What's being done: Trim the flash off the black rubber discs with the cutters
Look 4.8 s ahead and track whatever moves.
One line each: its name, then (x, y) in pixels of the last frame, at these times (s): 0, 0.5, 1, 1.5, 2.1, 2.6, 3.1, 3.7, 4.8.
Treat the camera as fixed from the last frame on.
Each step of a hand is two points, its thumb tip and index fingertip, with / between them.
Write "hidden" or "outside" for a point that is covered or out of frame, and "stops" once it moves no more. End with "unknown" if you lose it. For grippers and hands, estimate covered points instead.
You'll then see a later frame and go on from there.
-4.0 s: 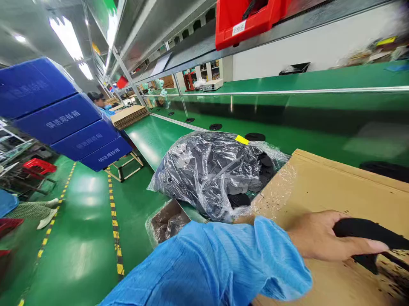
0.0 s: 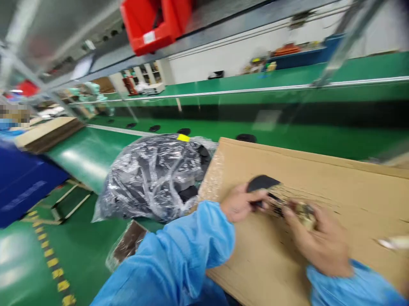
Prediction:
curved black part with tab: (262, 187) (254, 187) (255, 186) (255, 186) (252, 180) (252, 193) (255, 198) (254, 199) (271, 195)
cream-handled cutters: hidden (283, 207) (285, 208) (283, 207) (291, 207) (275, 212) (268, 215) (267, 215) (306, 211)
left hand: (269, 193)/(265, 191) (258, 187)/(255, 189) (256, 188)/(257, 191) (262, 188)/(256, 190) (258, 186)/(248, 179) (258, 188)/(260, 182) (264, 191)/(267, 187) (262, 191)/(263, 186) (277, 201)/(273, 193)

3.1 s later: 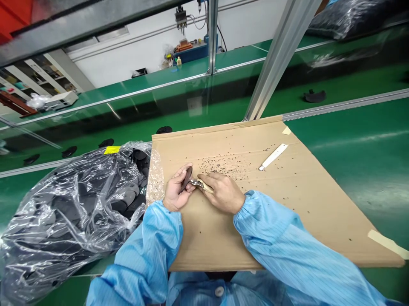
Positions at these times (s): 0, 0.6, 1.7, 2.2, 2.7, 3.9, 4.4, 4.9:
curved black part with tab: (186, 178) (186, 180) (192, 171) (182, 175) (172, 178) (189, 183) (188, 177) (186, 178)
cream-handled cutters: (202, 185) (202, 186) (218, 171) stops
black rubber disc: hidden hidden hidden (134, 161) (141, 158) (187, 172) (186, 176) (184, 175)
left hand: (190, 170)/(191, 165) (189, 170)/(190, 165) (198, 173)/(198, 167) unknown
right hand: (202, 186)/(196, 177) (204, 189)/(199, 182) (209, 171)/(206, 165) (143, 162)/(136, 154) (149, 157)/(151, 144) (196, 177)/(201, 182) (197, 178)/(191, 177) (195, 180)/(189, 176)

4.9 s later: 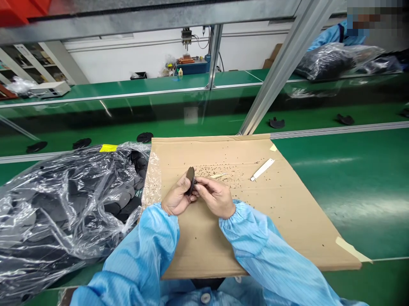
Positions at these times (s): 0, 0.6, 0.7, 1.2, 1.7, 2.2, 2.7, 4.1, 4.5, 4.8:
curved black part with tab: (191, 182) (191, 181) (192, 181) (191, 181) (193, 170) (167, 129) stops
black rubber disc: (189, 179) (190, 178) (189, 177) (191, 180) (192, 167) (167, 129) stops
left hand: (190, 179)/(196, 168) (193, 179)/(192, 168) (193, 178)/(186, 168) (192, 183)/(188, 183) (193, 174)/(184, 169) (189, 172)/(185, 169) (192, 174)/(190, 175) (191, 175)/(188, 176) (188, 172)/(187, 181) (191, 176)/(183, 186)
right hand: (197, 185)/(192, 180) (199, 182)/(192, 180) (201, 178)/(195, 175) (198, 184)/(200, 165) (205, 161)/(205, 162) (180, 136)/(179, 131) (202, 174)/(201, 178) (203, 176)/(204, 182) (203, 176)/(203, 183) (203, 178)/(215, 189)

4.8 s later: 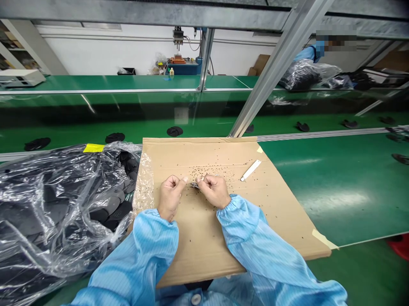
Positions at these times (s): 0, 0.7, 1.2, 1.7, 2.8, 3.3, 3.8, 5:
left hand: (186, 178)/(177, 188) (186, 176)/(180, 181) (183, 174)/(181, 176) (188, 178)/(185, 178) (195, 184)/(190, 182) (194, 185)/(189, 183) (198, 189)/(191, 188) unknown
right hand: (197, 179)/(209, 190) (197, 181)/(210, 191) (197, 181)/(208, 191) (195, 181)/(207, 192) (194, 184)/(202, 193) (194, 185)/(202, 193) (193, 189)/(200, 195) (192, 191)/(199, 196)

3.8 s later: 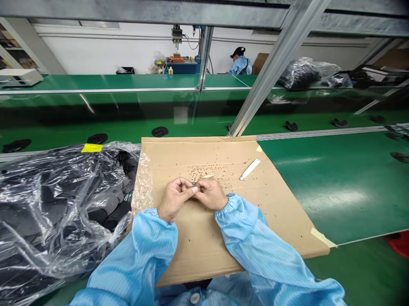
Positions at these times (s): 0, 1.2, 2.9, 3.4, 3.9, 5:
cream-handled cutters: (205, 178) (205, 178) (205, 178) (205, 178) (199, 183) (197, 179)
curved black part with tab: (248, 127) (248, 127) hidden (190, 144) (176, 173) (179, 175)
right hand: (192, 189)/(199, 194) (191, 191)/(198, 195) (213, 129)/(223, 122) (197, 141)/(196, 140) (197, 190)/(195, 177) (196, 185)/(195, 174)

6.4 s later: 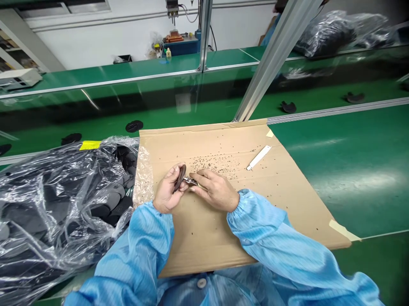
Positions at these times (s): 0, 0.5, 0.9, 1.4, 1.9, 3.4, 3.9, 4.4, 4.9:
cream-handled cutters: (192, 181) (192, 183) (201, 172) (198, 172) (205, 171) stops
curved black part with tab: (180, 178) (181, 179) (182, 171) (176, 174) (184, 178) (178, 181) (189, 181) (190, 187) (185, 176)
black rubber disc: hidden hidden hidden hidden hidden (159, 171) (187, 170) (189, 177) (183, 173)
left hand: (182, 166)/(183, 164) (183, 167)/(184, 165) (179, 165)/(177, 164) (176, 168)/(178, 162) (185, 171)/(188, 165) (175, 162)/(184, 164) (190, 174)/(190, 165) (191, 177)/(191, 169) (185, 171)/(184, 167)
right hand: (192, 188)/(189, 176) (192, 187)/(191, 181) (200, 176)/(199, 165) (200, 175)/(199, 164) (192, 189)/(185, 178) (155, 171)/(153, 165) (193, 169)/(192, 164) (193, 174)/(206, 186) (192, 178)/(189, 172)

